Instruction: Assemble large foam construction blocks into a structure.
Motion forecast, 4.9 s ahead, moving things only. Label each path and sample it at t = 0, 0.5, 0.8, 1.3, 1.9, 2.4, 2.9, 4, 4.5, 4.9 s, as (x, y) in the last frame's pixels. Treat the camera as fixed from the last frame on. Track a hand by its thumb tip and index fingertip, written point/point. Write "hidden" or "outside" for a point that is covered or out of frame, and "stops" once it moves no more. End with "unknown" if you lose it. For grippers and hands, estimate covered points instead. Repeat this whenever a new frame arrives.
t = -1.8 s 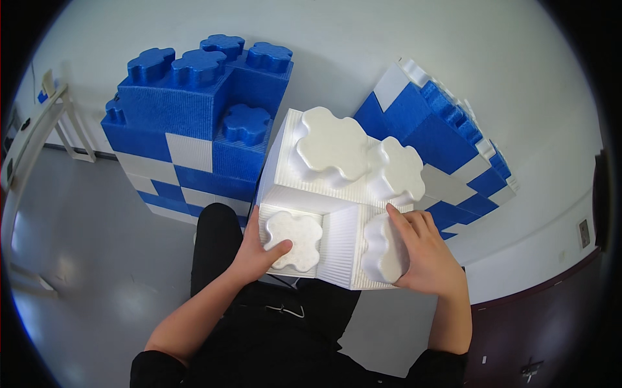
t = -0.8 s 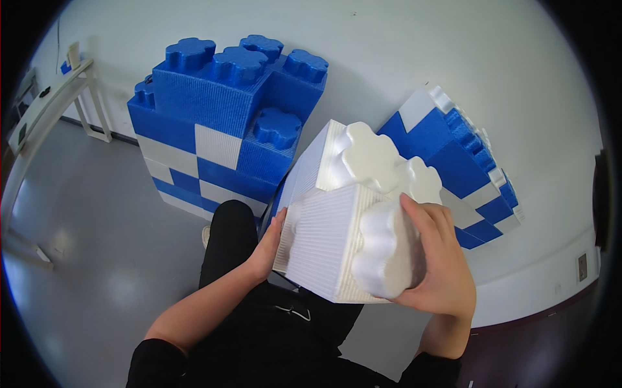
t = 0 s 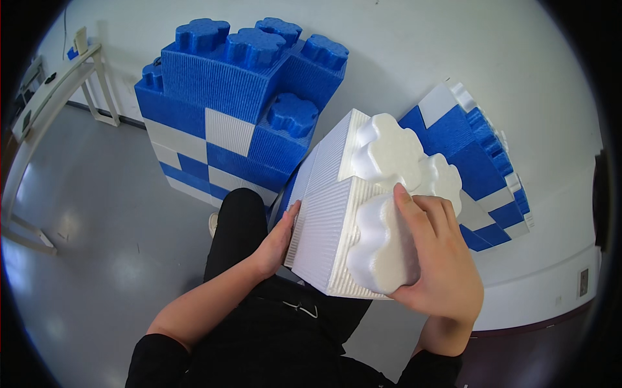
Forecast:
small white single-stud foam block: (352, 239) (347, 234) (342, 234) (337, 234) (362, 241) stops
right hand: (389, 280)/(397, 191) (378, 281)/(394, 185) (368, 280)/(385, 185) (354, 274)/(370, 188) (409, 241)/(414, 228) (386, 242)/(386, 251) stops

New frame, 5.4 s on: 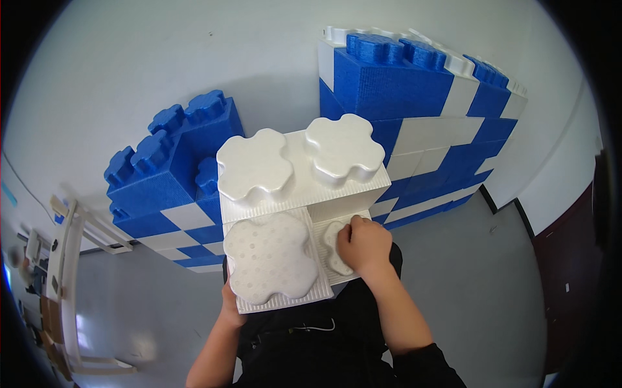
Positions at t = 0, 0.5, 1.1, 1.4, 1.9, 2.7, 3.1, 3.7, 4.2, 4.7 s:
small white single-stud foam block: (274, 259) (274, 259) (285, 263) (290, 263) (285, 271) (336, 307) (329, 324) (375, 305) (378, 237) (356, 242)
left hand: (220, 281)/(249, 259) (275, 306)/(257, 217) (263, 298)/(295, 218) (236, 314)/(279, 204) (246, 322)/(262, 225) (265, 272)/(262, 251) (281, 277)/(266, 251) stops
right hand: (344, 228)/(352, 233) (334, 236)/(342, 241) (328, 239)/(337, 242) (326, 237)/(335, 241) (329, 236)/(338, 241) (347, 236)/(359, 245) (379, 308)/(364, 271) (451, 313)/(432, 252) (424, 186)/(405, 190) (382, 201)/(403, 216)

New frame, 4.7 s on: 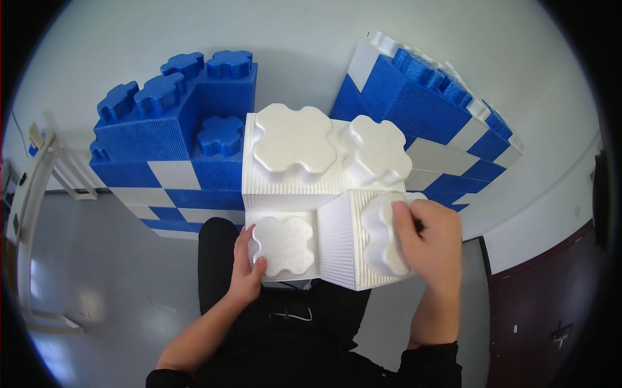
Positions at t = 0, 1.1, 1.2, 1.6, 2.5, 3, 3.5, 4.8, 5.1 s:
small white single-stud foam block: (371, 239) (364, 241) (363, 240) (363, 236) (362, 237) (362, 235) (368, 253) (276, 232) (277, 234)
right hand: (404, 206)/(416, 224) (378, 219)/(389, 227) (374, 228)/(389, 216) (387, 271)/(373, 190) (401, 263)/(383, 189) (405, 261)/(386, 188) (435, 265)/(473, 162) (306, 276)/(279, 172) (307, 277)/(281, 179)

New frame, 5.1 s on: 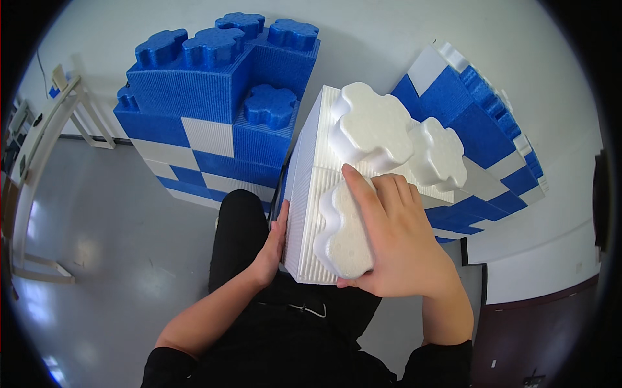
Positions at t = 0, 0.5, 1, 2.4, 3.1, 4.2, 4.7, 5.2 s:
small white single-stud foam block: (332, 227) (335, 234) (374, 253) (418, 237) (408, 247) (406, 249) (406, 255) (406, 255)
left hand: (276, 219)/(289, 205) (289, 226)/(292, 202) (297, 231)/(296, 200) (313, 239)/(289, 190) (312, 252)/(288, 200) (311, 254)/(287, 203) stops
right hand: (347, 276)/(351, 170) (358, 275)/(357, 181) (409, 285)/(415, 179) (428, 272)/(449, 190) (422, 280)/(438, 200) (401, 289)/(430, 208) (400, 295)/(430, 215) (400, 295)/(430, 215)

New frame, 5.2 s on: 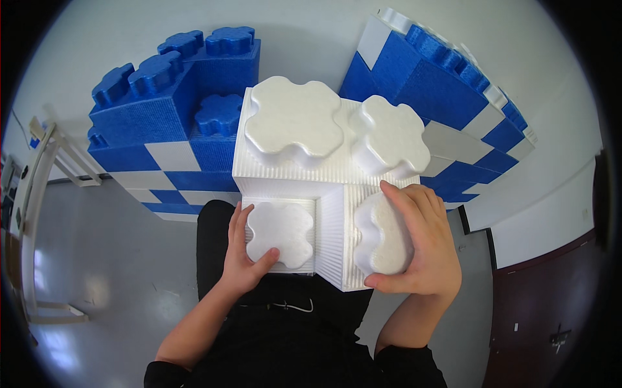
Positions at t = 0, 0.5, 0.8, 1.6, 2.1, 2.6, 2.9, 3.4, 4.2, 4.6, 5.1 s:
small white single-stud foam block: (364, 237) (364, 237) (363, 236) (363, 237) (362, 237) (362, 237) (362, 237) (363, 234) (457, 252) (330, 245) (272, 210)
right hand: (371, 280)/(385, 189) (371, 281)/(385, 188) (370, 281)/(386, 189) (370, 280)/(385, 189) (368, 282)/(385, 190) (370, 280)/(385, 189) (367, 294)/(384, 188) (390, 265)/(382, 184) (522, 239)/(547, 167) (397, 294)/(421, 160) (319, 255)/(287, 134)

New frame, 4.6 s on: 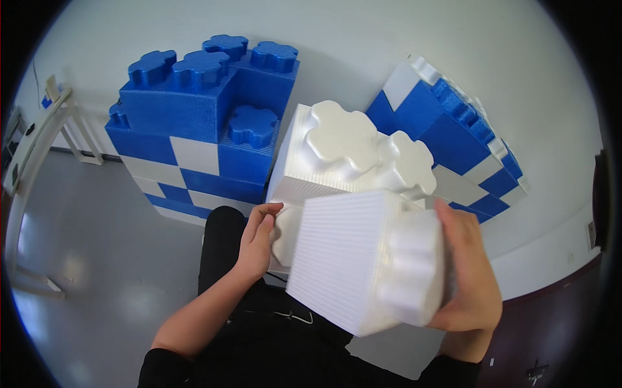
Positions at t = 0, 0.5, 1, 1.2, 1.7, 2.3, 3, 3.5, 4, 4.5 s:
small white single-stud foam block: (364, 260) (314, 225) (314, 192) (322, 181) (323, 179) (313, 213) (321, 242) (316, 251) (314, 259) (312, 257)
left hand: (274, 217)/(284, 208) (260, 218)/(262, 199) (249, 201)/(254, 195) (257, 199)/(258, 195) (252, 202)/(258, 198) (276, 195)/(267, 156) (282, 228)/(265, 181) (275, 228)/(276, 204) (280, 236)/(276, 201) (276, 235)/(272, 201)
right hand: (410, 304)/(445, 202) (345, 269)/(343, 162) (327, 234)/(322, 130) (326, 210)/(322, 116) (320, 204)/(313, 112) (311, 250)/(312, 152) (353, 248)/(360, 200) (360, 249)/(365, 211) (363, 250)/(347, 224) (358, 254)/(343, 230)

